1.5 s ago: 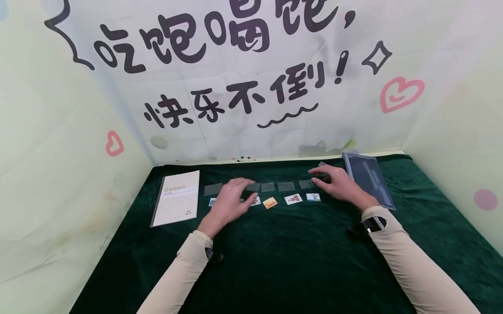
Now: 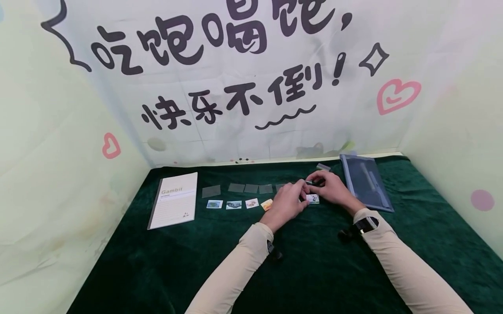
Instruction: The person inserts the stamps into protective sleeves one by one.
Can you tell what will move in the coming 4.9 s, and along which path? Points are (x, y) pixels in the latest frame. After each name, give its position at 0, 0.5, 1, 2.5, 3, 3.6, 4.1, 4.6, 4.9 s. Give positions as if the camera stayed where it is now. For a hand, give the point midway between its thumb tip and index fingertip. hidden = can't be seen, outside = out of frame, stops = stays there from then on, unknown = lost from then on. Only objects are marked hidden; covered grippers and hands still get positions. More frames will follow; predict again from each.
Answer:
white and blue stamp: (313, 199) (307, 191) (278, 185) (278, 187) (279, 187) (281, 189) (274, 185) (277, 186) (278, 188)
clear plastic sleeve: (308, 183) (304, 184) (287, 185) (287, 189) stops
left hand: (311, 196) (306, 192) (279, 187) (278, 188) (278, 189) (280, 191) (274, 186) (276, 187) (277, 189)
right hand: (309, 184) (309, 180) (292, 185) (294, 191) stops

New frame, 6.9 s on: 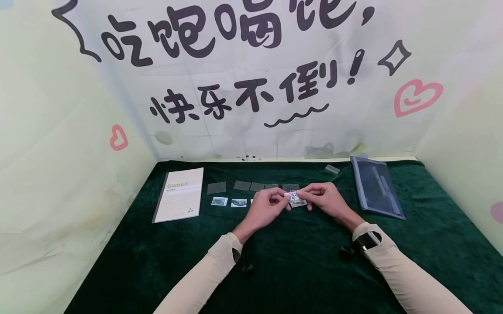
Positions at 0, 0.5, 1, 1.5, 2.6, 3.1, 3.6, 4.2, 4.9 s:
white and blue stamp: (292, 196) (292, 198) (292, 198) (292, 195) (293, 198) (312, 193) (314, 196) stops
clear plastic sleeve: (294, 196) (293, 198) (293, 198) (292, 195) (294, 198) (312, 193) (315, 196) stops
right hand: (300, 194) (298, 195) (297, 195) (298, 194) (298, 195) (314, 189) (316, 193) (315, 192) (296, 187)

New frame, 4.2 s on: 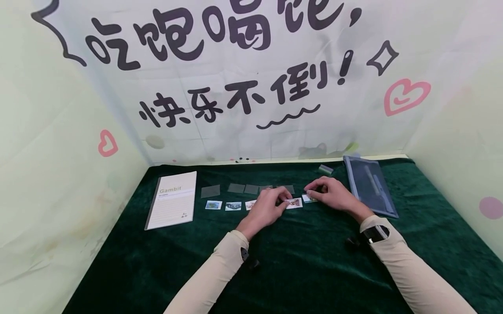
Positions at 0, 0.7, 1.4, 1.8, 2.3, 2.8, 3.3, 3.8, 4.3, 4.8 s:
white stamp with red-brown picture: (294, 203) (293, 201) (279, 194) (274, 195) stops
clear plastic sleeve: (288, 188) (286, 186) (287, 190) (286, 196) stops
left hand: (293, 201) (290, 197) (274, 191) (269, 192) (267, 191) (266, 191) (267, 192) stops
right hand: (309, 192) (290, 188) (294, 191) (293, 195) (293, 198) stops

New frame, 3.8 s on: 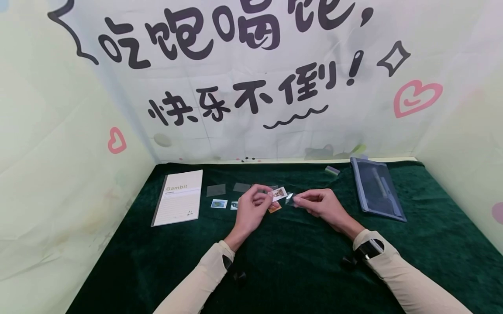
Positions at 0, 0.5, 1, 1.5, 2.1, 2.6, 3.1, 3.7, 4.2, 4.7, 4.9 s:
white stamp with red-brown picture: (279, 194) (280, 194) (280, 194) (280, 194) (281, 194) (282, 195) (283, 197) (285, 198) stops
left hand: (274, 193) (275, 194) (275, 194) (275, 194) (276, 194) (277, 195) (278, 196) (280, 197) (280, 197) (281, 199) (282, 201)

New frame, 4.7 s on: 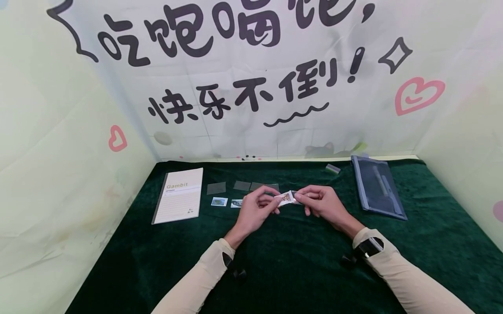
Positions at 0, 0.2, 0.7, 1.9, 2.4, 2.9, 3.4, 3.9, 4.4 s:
white stamp with red-brown picture: (286, 199) (288, 200) (289, 200) (289, 201) (290, 201) (290, 202) (290, 203) (295, 197) (297, 193)

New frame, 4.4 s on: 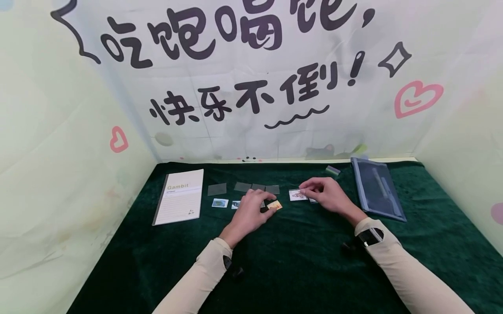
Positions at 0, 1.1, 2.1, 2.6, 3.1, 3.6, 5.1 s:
clear plastic sleeve: (273, 189) (273, 189) (272, 189) (279, 186) (292, 199) (292, 207) (291, 209)
right hand: (303, 191) (298, 191) (276, 190) (282, 188) (296, 199) (295, 205) (295, 207)

